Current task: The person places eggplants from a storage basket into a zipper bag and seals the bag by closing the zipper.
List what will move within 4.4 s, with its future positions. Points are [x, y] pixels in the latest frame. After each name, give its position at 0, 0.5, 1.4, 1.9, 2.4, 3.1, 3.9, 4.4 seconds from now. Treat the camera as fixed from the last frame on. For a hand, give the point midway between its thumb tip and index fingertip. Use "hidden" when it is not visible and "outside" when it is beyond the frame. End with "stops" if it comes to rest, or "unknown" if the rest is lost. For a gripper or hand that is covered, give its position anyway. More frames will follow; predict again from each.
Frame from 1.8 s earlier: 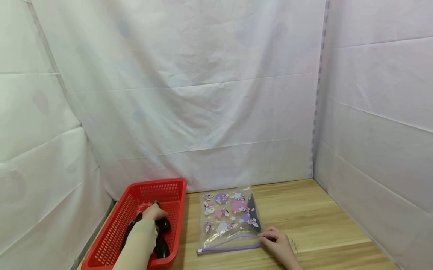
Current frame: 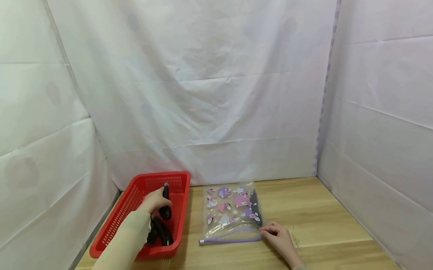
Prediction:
dark purple eggplant: [166, 202] [169, 198] [176, 199] [182, 200] [190, 201] [200, 206] [211, 219] [216, 231]
left hand: [168, 199] [171, 193] [178, 192] [187, 194] [194, 195] [205, 200] [217, 215] [223, 227]

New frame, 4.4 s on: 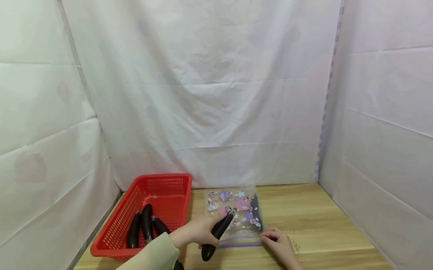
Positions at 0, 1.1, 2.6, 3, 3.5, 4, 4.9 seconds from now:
dark purple eggplant: [216, 235] [228, 249] [234, 249] [236, 245] [238, 243] [239, 238] [240, 236]
left hand: [224, 231] [234, 250] [239, 250] [240, 247] [241, 246] stops

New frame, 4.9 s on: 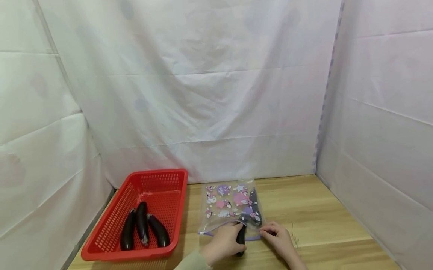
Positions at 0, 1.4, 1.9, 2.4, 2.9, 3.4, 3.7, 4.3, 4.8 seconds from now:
dark purple eggplant: [241, 232] [242, 226] [244, 222] [247, 218] [249, 214] stops
left hand: [244, 241] [248, 243] [252, 242] [253, 239] [253, 235] [252, 237] [249, 242] [242, 251] [217, 236]

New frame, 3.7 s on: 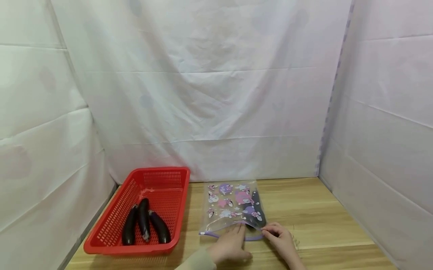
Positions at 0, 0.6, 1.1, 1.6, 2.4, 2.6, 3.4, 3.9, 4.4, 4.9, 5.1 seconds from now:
left hand: [249, 243] [241, 251] [216, 235] [189, 204] [151, 185] [149, 192] [144, 207] [143, 211] stops

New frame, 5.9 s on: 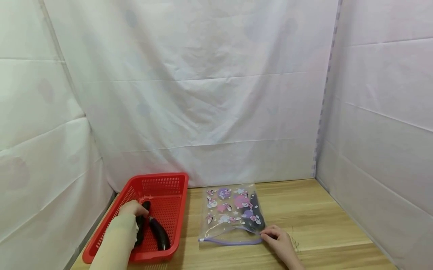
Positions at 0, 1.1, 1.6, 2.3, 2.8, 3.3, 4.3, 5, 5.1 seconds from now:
dark purple eggplant: [141, 221] hidden [140, 213] [142, 212] [142, 211] [143, 210] [148, 208] stops

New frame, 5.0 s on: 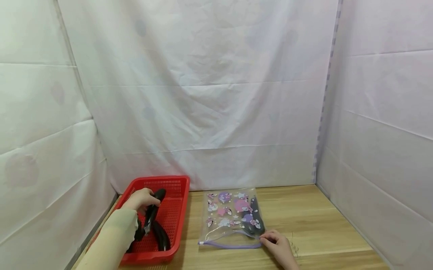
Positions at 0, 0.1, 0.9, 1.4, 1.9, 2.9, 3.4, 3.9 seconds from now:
dark purple eggplant: [152, 210] [152, 210] [152, 208] [153, 208] [155, 207] [162, 206] [166, 207] [170, 207]
left hand: [154, 202] [154, 203] [155, 201] [156, 200] [159, 199] [166, 198] [171, 199] [176, 198]

